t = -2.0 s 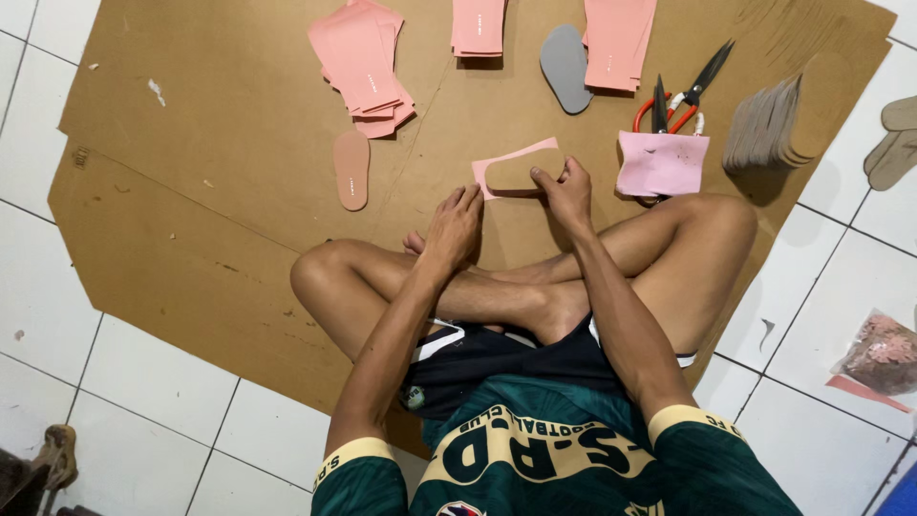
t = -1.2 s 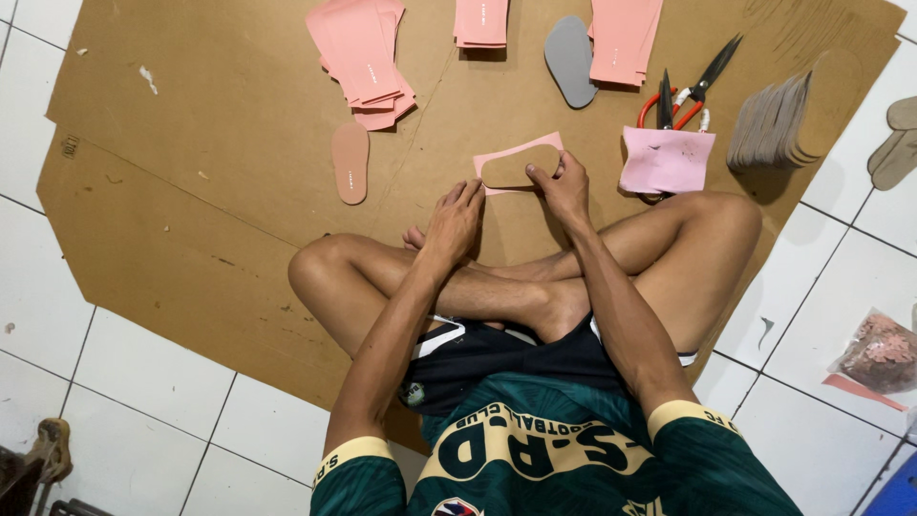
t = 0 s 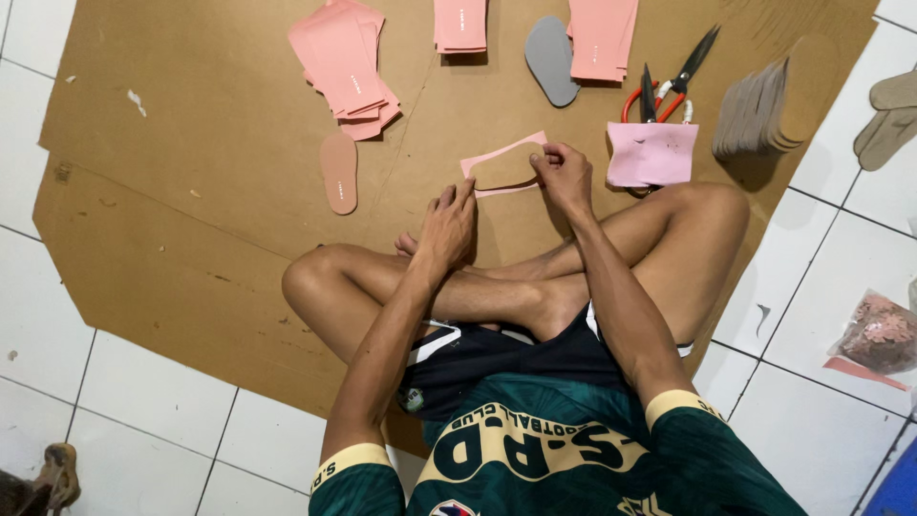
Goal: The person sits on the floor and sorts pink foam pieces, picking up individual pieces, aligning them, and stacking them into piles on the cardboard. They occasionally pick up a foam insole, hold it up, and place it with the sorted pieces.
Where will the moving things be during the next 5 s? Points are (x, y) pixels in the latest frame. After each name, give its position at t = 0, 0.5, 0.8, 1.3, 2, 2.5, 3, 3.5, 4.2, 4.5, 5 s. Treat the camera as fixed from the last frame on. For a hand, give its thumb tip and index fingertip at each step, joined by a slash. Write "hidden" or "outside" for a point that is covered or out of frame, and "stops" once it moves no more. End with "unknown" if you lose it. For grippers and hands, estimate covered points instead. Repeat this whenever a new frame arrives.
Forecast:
pink foam sheet: (506, 162) (505, 162) (505, 162) (506, 163) (520, 167) (523, 135) outside (637, 19) (582, 79) (563, 105) (606, 41)
tan and gray insole: (506, 168) (505, 166) (505, 167) (506, 167) (516, 166) (547, 124) (633, 8) (630, 31) (583, 75) outside (600, 61)
left hand: (465, 217)/(468, 192) (465, 217)/(468, 190) (465, 217)/(468, 192) (465, 217)/(468, 195) (489, 197)/(488, 166) (496, 173)/(503, 165) (548, 102)/(570, 75) (551, 134)/(564, 105) (534, 118)/(534, 90) (525, 111)/(529, 94) (537, 146)/(545, 108)
right hand: (533, 157)/(540, 151) (538, 154)/(545, 151) (537, 154)/(543, 154) (539, 150)/(546, 153) (530, 149)/(548, 132) (543, 169)/(538, 159) (645, 85)/(644, 64) (709, 84)/(730, 22) (672, 40)/(706, 35) (653, 105)/(682, 103) outside

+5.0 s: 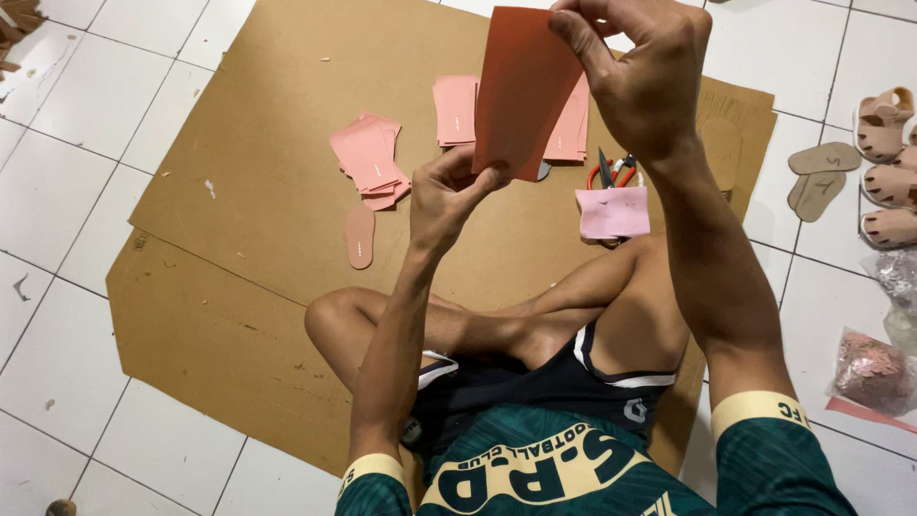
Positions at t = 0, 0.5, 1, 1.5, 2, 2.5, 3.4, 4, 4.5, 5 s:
pink foam sheet: (521, 92) (526, 93) (517, 80) (498, 89) (510, 84) (514, 85) (495, 66) (500, 68) (497, 93) (484, 107)
tan and gray insole: (520, 103) (526, 104) (517, 89) (501, 89) (510, 92) (512, 93) (495, 69) (501, 71) (496, 100) (483, 114)
left hand: (496, 170)/(500, 148) (502, 174)/(506, 152) (496, 160)/(500, 140) (489, 156)/(492, 144) (495, 165)/(497, 145) (503, 166)/(503, 148) (460, 103)/(470, 90) (466, 157)/(481, 142) (449, 157)/(470, 147) (450, 150)/(458, 143)
right hand: (558, 19)/(563, 18) (561, 22)/(561, 8) (546, 42)/(552, 20) (534, 46)/(545, 27) (551, 28)/(553, 22) (555, 30)/(557, 23) (516, 137)/(511, 130) (544, 130)/(522, 122) (529, 149)/(519, 145) (520, 162)/(510, 153)

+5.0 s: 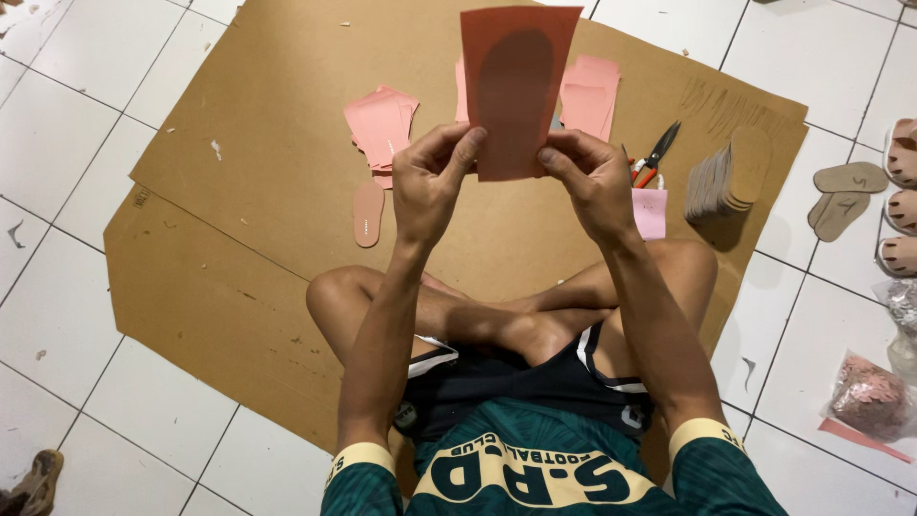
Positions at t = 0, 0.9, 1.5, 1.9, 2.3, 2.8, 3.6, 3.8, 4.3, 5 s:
pink foam sheet: (516, 92) (515, 205) (511, 233) (512, 224) (510, 233) (517, 220) (546, 103) (551, 105) (545, 97) (575, 42)
tan and gray insole: (514, 99) (517, 206) hidden hidden hidden hidden (547, 112) (550, 116) (543, 100) (579, 38)
left hand: (476, 135)/(484, 128) (474, 208)/(455, 183) (489, 224)/(483, 211) (512, 272)/(519, 235) (516, 264)/(507, 232) (513, 243)/(508, 242) (496, 148)/(507, 140) (495, 145)/(509, 138) (490, 128)/(504, 124) (458, 93)/(463, 50)
right hand: (547, 153)/(537, 143) (551, 180)/(546, 167) (536, 210)/(535, 201) (493, 255)/(498, 223) (526, 192)/(531, 181) (554, 211)/(554, 205) (566, 175)/(555, 165) (569, 174)/(558, 164) (566, 166)/(553, 158) (635, 22)/(642, 28)

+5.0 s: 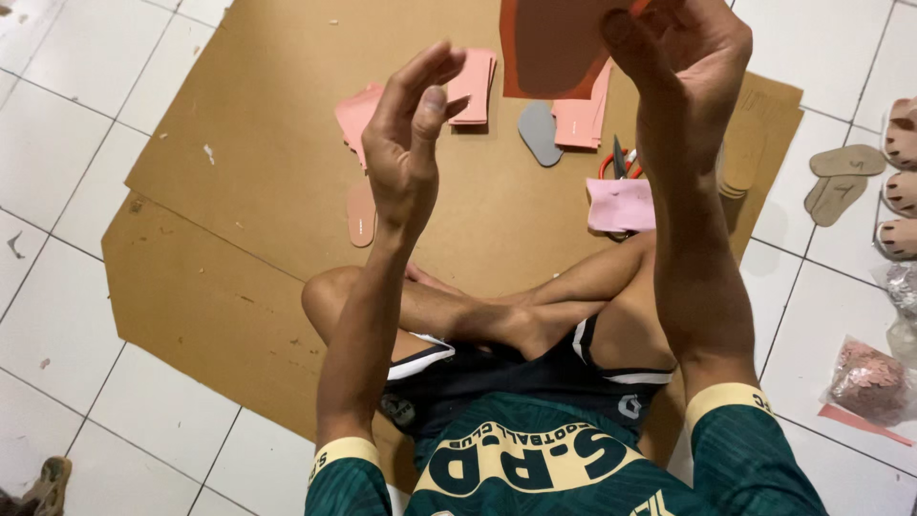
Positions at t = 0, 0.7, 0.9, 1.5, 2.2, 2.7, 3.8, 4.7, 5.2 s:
pink foam sheet: (556, 36) (555, 32) (549, 44) (551, 44) (510, 187) (510, 177) (482, 195) (495, 197) (488, 206)
left hand: (438, 93)/(442, 49) (508, 114)/(489, 66) (514, 119)/(504, 68) (504, 120)/(514, 95) (499, 268)/(488, 230) (519, 265)/(496, 224) (496, 242)/(484, 207) (482, 261)/(485, 230) (502, 258)/(492, 218)
right hand: (611, 15)/(620, 21) outside/(615, 3) (605, 14)/(603, 11) (597, 20)/(594, 11) (511, 223)/(528, 201) (477, 194)/(505, 158) (571, 137)/(539, 131) (463, 230)/(481, 189) (513, 190)/(515, 179)

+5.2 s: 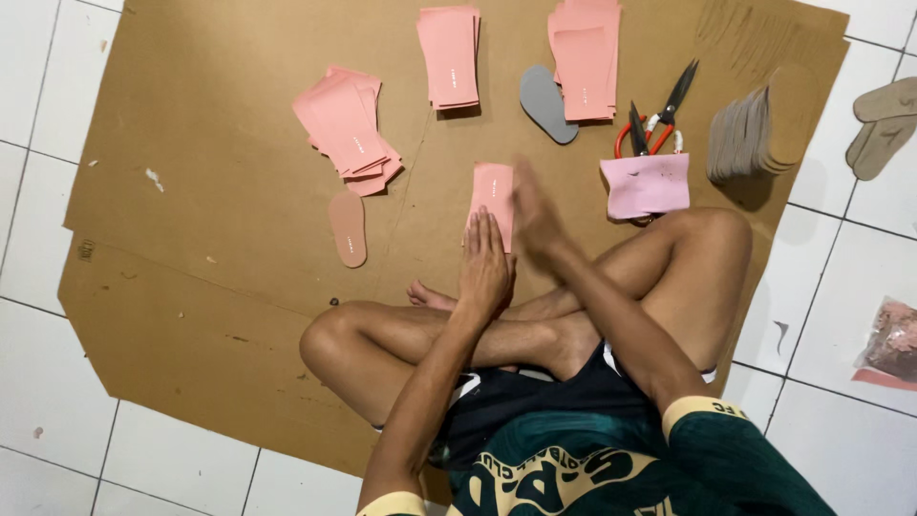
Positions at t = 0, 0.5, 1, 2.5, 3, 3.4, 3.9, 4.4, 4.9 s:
pink foam sheet: (491, 204) (491, 205) (491, 206) (496, 190) (505, 197) (503, 186) (501, 193) (496, 206) (501, 196)
left hand: (512, 258)/(497, 215) (520, 265)/(496, 223) (516, 265)/(494, 222) (485, 216)/(497, 220) (501, 266)/(489, 230) (521, 286)/(498, 242) (523, 281)/(495, 226) (476, 226)/(467, 208) (478, 224)/(485, 220)
right hand: (520, 187)/(518, 167) (476, 173)/(480, 145) (492, 174)/(515, 141) (545, 232)/(534, 227) (512, 253)/(520, 221) (477, 250)/(482, 198) (522, 157)/(540, 148) (509, 200)/(516, 184) (521, 190)/(523, 182)

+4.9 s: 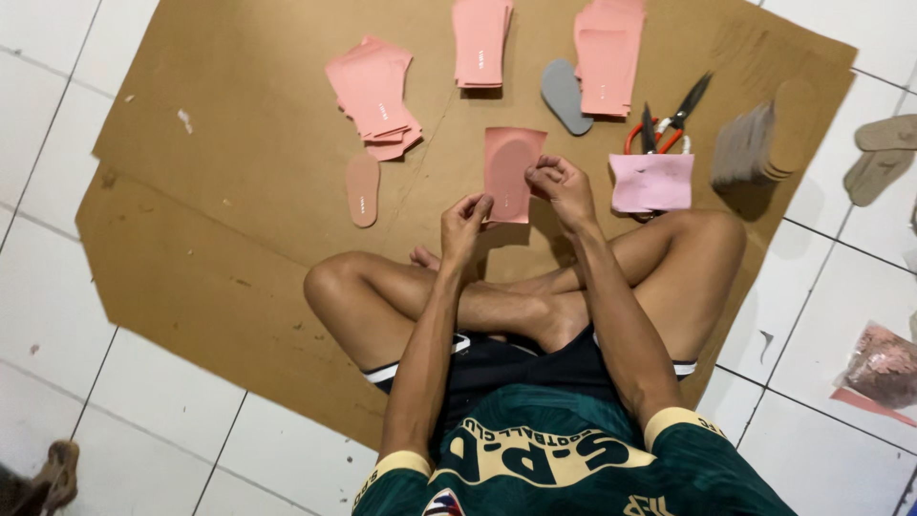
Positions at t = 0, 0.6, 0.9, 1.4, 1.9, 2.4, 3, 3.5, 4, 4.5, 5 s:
pink foam sheet: (512, 175) (509, 91) (480, 41) stops
tan and gray insole: (510, 178) (509, 94) hidden hidden hidden hidden hidden hidden hidden hidden hidden
pink foam sheet: (371, 92) (371, 92) (371, 92) (371, 92) (371, 92) (370, 86) (502, 155) (522, 197) (528, 194) (516, 182) (508, 184)
left hand: (487, 198)/(493, 197) (472, 205)/(485, 204) (478, 204)/(485, 202) (497, 207)/(500, 205) (417, 149)/(408, 140) (394, 121)/(387, 120) (473, 187)/(464, 168) (500, 209)/(502, 200) (498, 208)/(496, 190) (511, 227)/(493, 193) (509, 224)/(501, 206)
right hand: (532, 171)/(534, 164) (518, 111)/(521, 108) (524, 84)/(539, 76) (669, 154)/(679, 142) (559, 164)/(566, 153) (550, 178)/(556, 169) (516, 167)/(508, 164) (530, 201)/(530, 192) (544, 197)/(561, 179) (551, 120)/(575, 84) (554, 120)/(582, 84)

